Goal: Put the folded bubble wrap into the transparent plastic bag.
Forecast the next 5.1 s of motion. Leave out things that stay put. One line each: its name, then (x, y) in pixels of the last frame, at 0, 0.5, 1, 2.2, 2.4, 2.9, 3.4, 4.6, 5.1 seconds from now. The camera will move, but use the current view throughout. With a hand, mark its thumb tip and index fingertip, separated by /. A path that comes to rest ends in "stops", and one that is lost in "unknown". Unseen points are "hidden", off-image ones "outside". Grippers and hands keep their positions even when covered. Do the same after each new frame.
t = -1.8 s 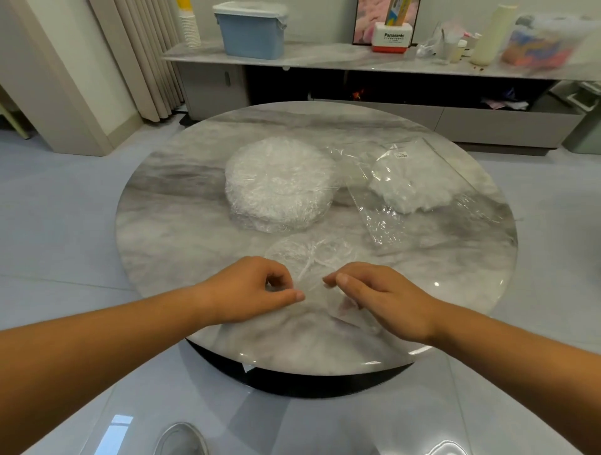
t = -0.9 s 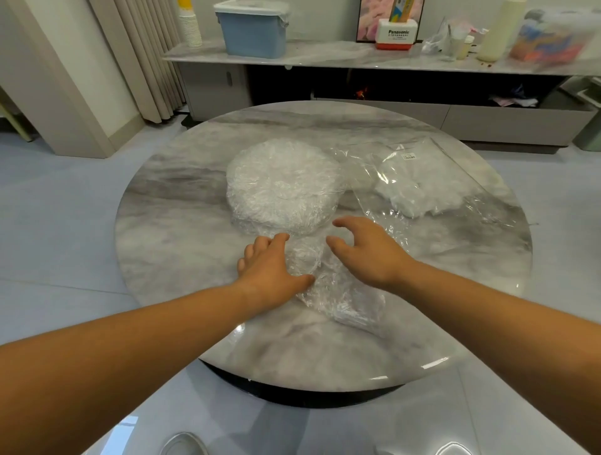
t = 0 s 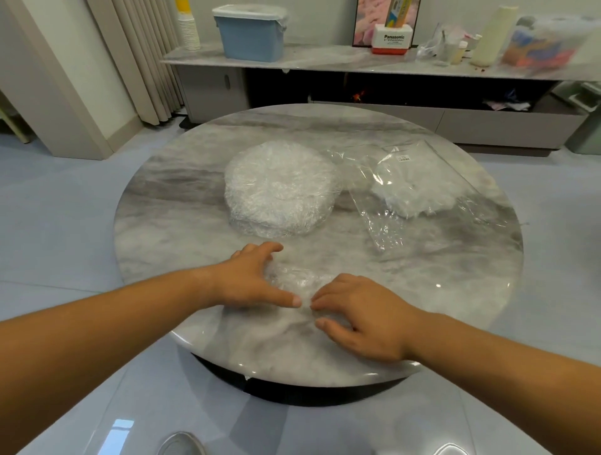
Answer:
small clear plastic wrap piece: (305, 286) (302, 292) (301, 292) (322, 289) (321, 291) (321, 283) (327, 269) (317, 274) (346, 265)
left hand: (303, 298)/(283, 248) (288, 295)/(266, 290) (296, 282)/(284, 281) (312, 272)/(305, 273) (327, 278)/(308, 266) (326, 279)/(328, 275) (326, 267)/(341, 245) (323, 272)/(331, 256) (352, 270)/(361, 237)
right hand: (316, 320)/(314, 315) (324, 341)/(320, 323) (310, 327)/(307, 312) (333, 339)/(324, 312) (334, 343)/(324, 312) (345, 336)/(325, 296) (372, 252)/(350, 258) (365, 280)/(353, 237) (401, 225)/(356, 254)

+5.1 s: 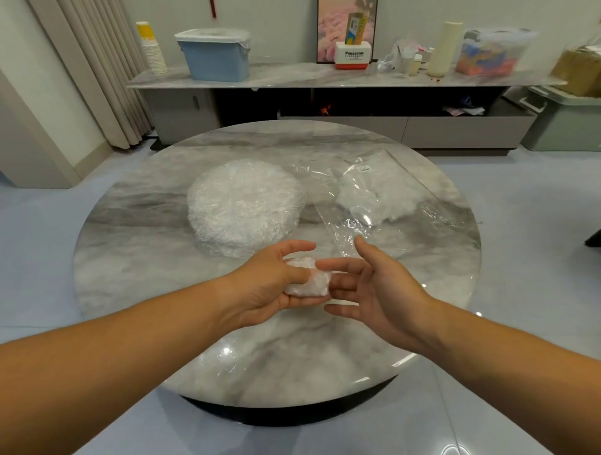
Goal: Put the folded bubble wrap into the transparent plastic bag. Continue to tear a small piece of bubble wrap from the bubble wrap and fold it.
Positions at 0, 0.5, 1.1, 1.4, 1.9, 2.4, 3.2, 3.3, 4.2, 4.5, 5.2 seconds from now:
small clear plastic wrap piece: (307, 279) (393, 224) (406, 252) (399, 249) (382, 221) (364, 217) hidden hidden hidden hidden hidden
small clear plastic wrap piece: hidden hidden hidden hidden hidden hidden hidden hidden (239, 280) (229, 293) (232, 328)
transparent plastic bag: (380, 197) (382, 200) (382, 203) (383, 204) (371, 204) stops
left hand: (313, 284)/(320, 250) (348, 226)/(352, 233) (394, 273)/(368, 249) (393, 276)/(373, 228) (385, 292)/(366, 255) (382, 289)/(366, 257) (290, 243)/(278, 230) (269, 239)/(256, 232) (246, 330)/(252, 295) (237, 351)/(244, 299) (261, 370)/(262, 328)
right hand: (354, 236)/(315, 267) (440, 183)/(400, 213) (439, 209)/(408, 249) (430, 211)/(402, 246) (425, 190)/(387, 219) (414, 193)/(378, 216) (356, 210)/(349, 228) (323, 226)/(327, 248) (279, 322)/(274, 322) (274, 367)/(266, 345) (277, 374)/(287, 369)

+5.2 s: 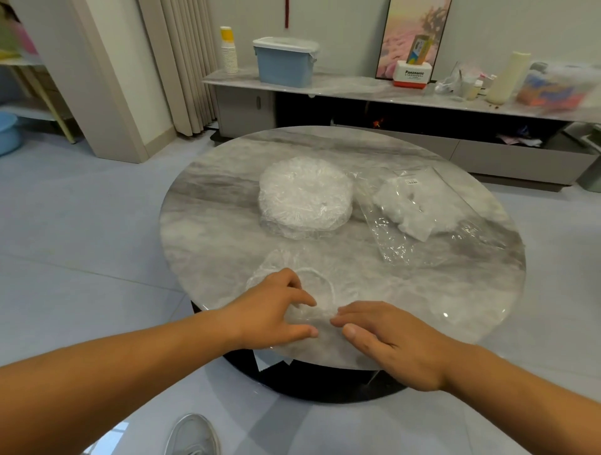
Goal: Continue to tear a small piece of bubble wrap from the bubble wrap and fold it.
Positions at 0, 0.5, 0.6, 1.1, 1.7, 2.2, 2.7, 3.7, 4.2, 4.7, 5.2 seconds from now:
small clear plastic wrap piece: (299, 291) (301, 276) (302, 273) (303, 268) (304, 271) (299, 284) (304, 283) (294, 285) (304, 278) (315, 274) (314, 278)
left hand: (318, 330)/(318, 299) (299, 286)/(288, 286) (296, 282)/(285, 280) (294, 277)/(274, 239) (297, 273)/(267, 231) (300, 265)/(281, 255) (304, 285)/(268, 272) (294, 273)/(277, 272) (303, 264)/(292, 265) (301, 263)/(308, 266) (311, 265)/(298, 257)
right hand: (345, 326)/(340, 334) (321, 293)/(314, 299) (323, 297)/(315, 297) (317, 251)/(311, 254) (317, 227)/(304, 251) (311, 307)/(302, 286) (312, 314)/(313, 312) (303, 310)/(298, 304) (307, 312)/(301, 299) (322, 308)/(307, 293) (318, 309)/(314, 296)

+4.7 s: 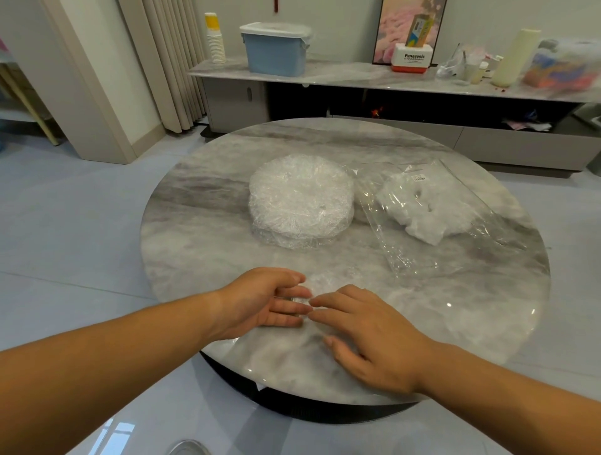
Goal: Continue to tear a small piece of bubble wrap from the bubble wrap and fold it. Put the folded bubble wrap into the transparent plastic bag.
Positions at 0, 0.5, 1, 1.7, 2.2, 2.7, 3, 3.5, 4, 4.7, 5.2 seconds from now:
small clear plastic wrap piece: (315, 294) (313, 298) (321, 299) (333, 297) (325, 296) (334, 273) (371, 254) (453, 252) (448, 277) (418, 239) (407, 233)
left hand: (299, 281)/(306, 282) (310, 282)/(295, 272) (323, 291)/(312, 289) (336, 301)/(347, 280) (333, 258)/(347, 290) (344, 273)/(345, 254) (388, 247)/(381, 233) (443, 274)/(434, 277) (443, 300)/(421, 249) (433, 316)/(418, 261) (424, 317)/(412, 274)
right hand: (324, 337)/(306, 316) (320, 337)/(315, 318) (345, 322)/(332, 299) (371, 251)/(352, 264) (357, 300)/(339, 285) (382, 251)/(360, 269) (429, 225)/(397, 255) (517, 216)/(485, 253) (506, 233)/(468, 275) (476, 212)/(428, 245) (476, 217)/(441, 248)

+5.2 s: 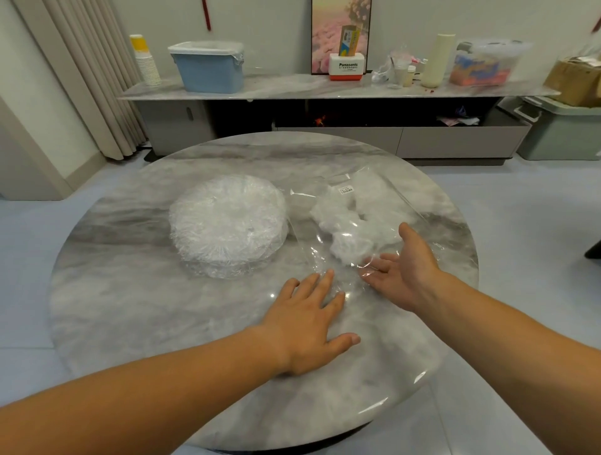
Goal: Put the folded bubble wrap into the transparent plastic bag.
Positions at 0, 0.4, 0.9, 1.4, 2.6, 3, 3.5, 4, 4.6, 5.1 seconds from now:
small clear plastic wrap piece: hidden hidden hidden hidden (229, 312) (235, 326) (229, 312) (245, 339) (251, 332) (228, 348)
left hand: (355, 334)/(345, 288) (348, 335)/(341, 288) (284, 265)/(277, 250) (234, 268)/(226, 256) (224, 382)/(229, 348) (233, 349)/(220, 344) (224, 312)/(211, 316) (236, 340)/(218, 337) (239, 335)/(220, 288) (223, 361)/(226, 311)
right hand: (396, 223)/(374, 255) (396, 223)/(374, 255) (349, 238)/(340, 262) (275, 255)/(280, 281) (256, 374)/(247, 355) (255, 338)/(259, 350) (250, 341)/(246, 320) (262, 376)/(260, 355) (255, 271)/(239, 304) (242, 357)/(261, 371)

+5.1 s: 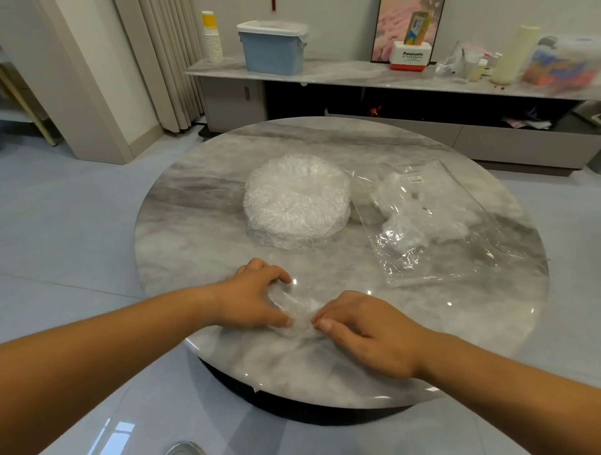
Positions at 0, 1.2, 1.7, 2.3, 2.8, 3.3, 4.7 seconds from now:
small clear plastic wrap piece: (299, 311) (295, 311) (323, 312) (324, 312) (335, 313) (343, 295) (381, 262)
left hand: (292, 322)/(293, 279) (289, 291)/(274, 302) (305, 313)/(317, 293) (319, 291)/(308, 282) (324, 309)/(327, 311) (335, 295)/(343, 285) (382, 255)/(382, 235)
right hand: (321, 319)/(328, 337) (311, 349)/(303, 332) (334, 348)/(325, 335) (336, 355)/(328, 336) (352, 355)/(336, 327) (383, 247)/(351, 268) (418, 235)/(388, 266)

